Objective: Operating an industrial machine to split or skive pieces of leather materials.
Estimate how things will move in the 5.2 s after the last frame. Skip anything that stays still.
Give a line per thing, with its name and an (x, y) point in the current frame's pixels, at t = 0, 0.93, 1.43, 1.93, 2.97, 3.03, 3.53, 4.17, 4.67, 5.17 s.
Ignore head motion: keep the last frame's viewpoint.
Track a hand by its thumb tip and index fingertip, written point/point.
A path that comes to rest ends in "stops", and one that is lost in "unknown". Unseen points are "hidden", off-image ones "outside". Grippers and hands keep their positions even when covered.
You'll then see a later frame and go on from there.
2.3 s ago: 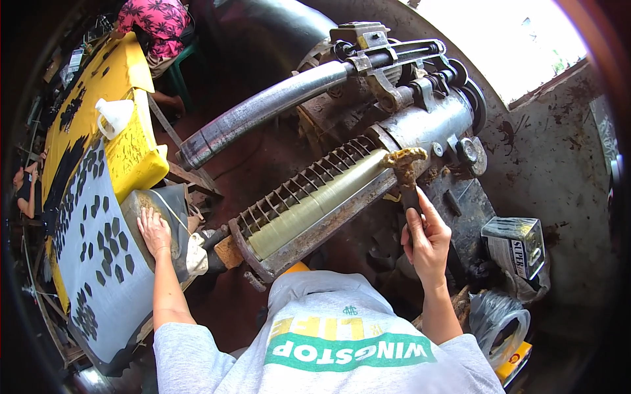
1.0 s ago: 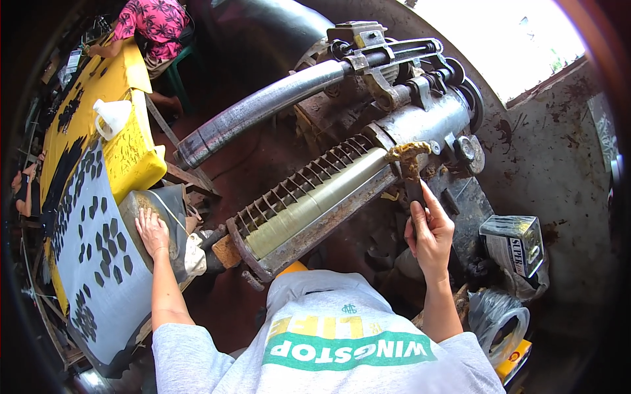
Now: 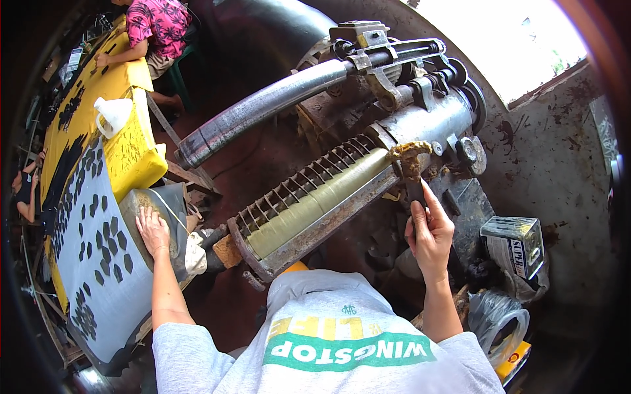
glue-crusted scraper tool: (412, 173) (384, 201) (507, 184) (492, 190) hidden hidden hidden hidden hidden hidden
left hand: (159, 220)/(156, 214) (160, 216)/(158, 211) (155, 219)/(153, 214) (153, 219)/(151, 215) (159, 219)/(157, 215) (160, 218)/(157, 214) (159, 212)/(154, 208) (166, 213)/(161, 215) stops
right hand: (414, 206)/(420, 182) (393, 240)/(394, 208) (495, 195)/(506, 190) (485, 196)/(480, 199) (479, 201)/(493, 205) (482, 201)/(497, 205) (411, 224)/(413, 212) (417, 227)/(405, 231) (300, 301)/(312, 210) (241, 294)/(245, 215)

